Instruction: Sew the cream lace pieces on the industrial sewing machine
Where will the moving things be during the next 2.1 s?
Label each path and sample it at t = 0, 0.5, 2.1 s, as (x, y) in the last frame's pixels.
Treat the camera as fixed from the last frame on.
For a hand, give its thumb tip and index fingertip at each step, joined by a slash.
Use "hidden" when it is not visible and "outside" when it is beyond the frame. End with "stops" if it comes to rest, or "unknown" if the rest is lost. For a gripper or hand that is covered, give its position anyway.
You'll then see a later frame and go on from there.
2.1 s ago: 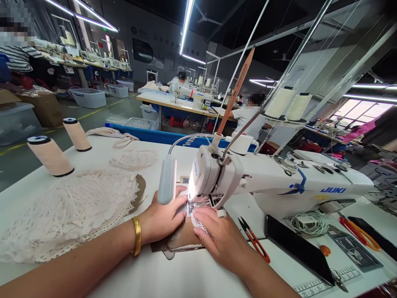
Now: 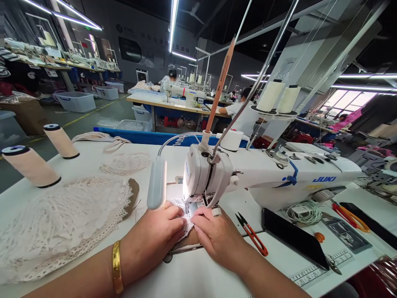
cream lace piece: (185, 219) (185, 218) (185, 207)
left hand: (183, 222)/(183, 234) (183, 220)/(183, 231) (180, 213)/(178, 220)
right hand: (201, 225)/(195, 231) (202, 223)/(194, 226) (197, 219)/(189, 208)

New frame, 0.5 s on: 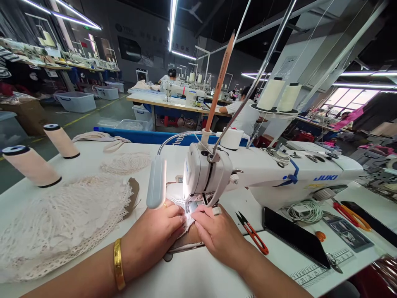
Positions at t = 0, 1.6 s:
cream lace piece: (185, 217) (185, 207)
left hand: (183, 219)/(184, 230) (180, 212)/(178, 220)
right hand: (202, 222)/(194, 225) (197, 218)/(189, 207)

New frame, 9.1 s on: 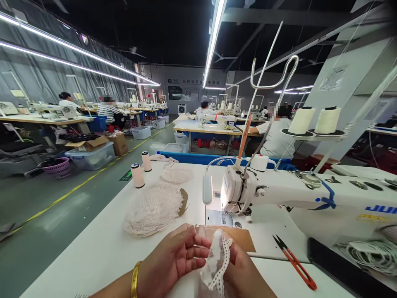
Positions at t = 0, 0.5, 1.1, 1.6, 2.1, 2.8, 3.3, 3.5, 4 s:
cream lace piece: (215, 263) (220, 277) (225, 274) (221, 263) (223, 261) (225, 269) (227, 259) (227, 259) (229, 252)
right hand: (207, 256)/(203, 246) (225, 279)/(221, 241) (229, 266)/(226, 242) (225, 241)/(225, 232) (226, 240)/(226, 233) (228, 240)/(233, 244) (231, 229)/(230, 228) (232, 231)/(227, 232) (234, 228)/(227, 226)

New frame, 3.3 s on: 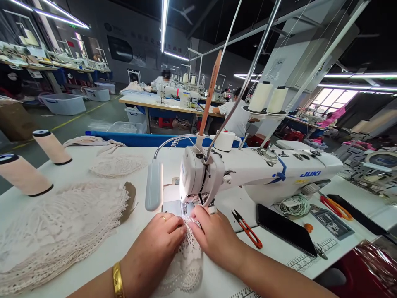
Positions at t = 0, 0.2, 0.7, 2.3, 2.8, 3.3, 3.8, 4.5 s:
cream lace piece: (187, 258) (187, 258) (190, 247) (185, 218) (184, 216) (184, 221) (184, 222) (185, 213)
left hand: (180, 229)/(184, 242) (181, 229)/(185, 239) (182, 226)/(188, 228) (174, 226)/(178, 227) (180, 215)/(180, 227) (189, 224)/(191, 234) (186, 244)/(182, 265) (185, 226)/(183, 243)
right hand: (192, 222)/(190, 222) (193, 226)/(187, 229) (195, 220)/(187, 220) (197, 214)/(192, 217) (198, 215)/(190, 219) (199, 215)/(192, 220) (197, 242)/(195, 250) (199, 224)/(198, 234)

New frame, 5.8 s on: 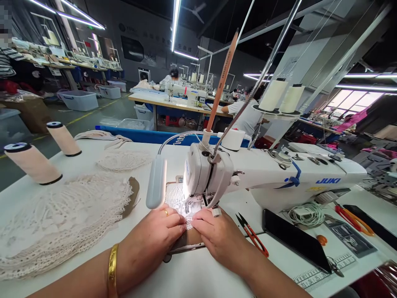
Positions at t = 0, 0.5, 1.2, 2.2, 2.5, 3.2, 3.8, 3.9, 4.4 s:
cream lace piece: (186, 207) (186, 204) (184, 228) (193, 233) (194, 231) (188, 217) (187, 207) (187, 205) (186, 203)
left hand: (178, 226)/(187, 237) (177, 216)/(182, 225) (179, 218)/(172, 232) (184, 234)/(189, 245) (184, 231)/(190, 238) (184, 240)/(186, 258) (176, 224)/(180, 239) (178, 220)/(184, 231) (179, 214)/(183, 214)
right hand: (206, 228)/(192, 233) (205, 223)/(192, 221) (198, 231)/(183, 230) (210, 227)/(207, 236) (211, 225)/(208, 233) (201, 241)/(195, 248) (206, 228)/(191, 230) (206, 227)/(191, 226) (207, 221)/(190, 210)

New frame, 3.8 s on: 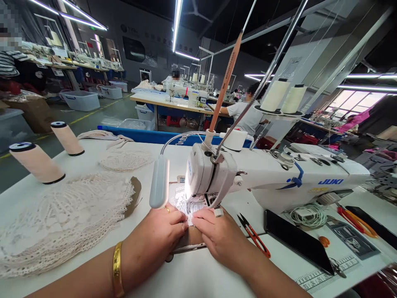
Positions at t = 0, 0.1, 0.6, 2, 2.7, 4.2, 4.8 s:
cream lace piece: (189, 207) (189, 205) (187, 203) (174, 243) (176, 243) (178, 250) (184, 241)
left hand: (178, 224)/(182, 238) (180, 220)/(186, 231) (181, 213)/(184, 214) (187, 219)/(177, 227) (190, 221)/(190, 225) (188, 221)/(176, 233) (184, 222)/(187, 232)
right hand: (208, 228)/(193, 230) (208, 227)/(193, 226) (208, 221)/(191, 210) (193, 228)/(191, 225) (192, 224)/(193, 229) (194, 221)/(194, 229) (200, 223)/(193, 233)

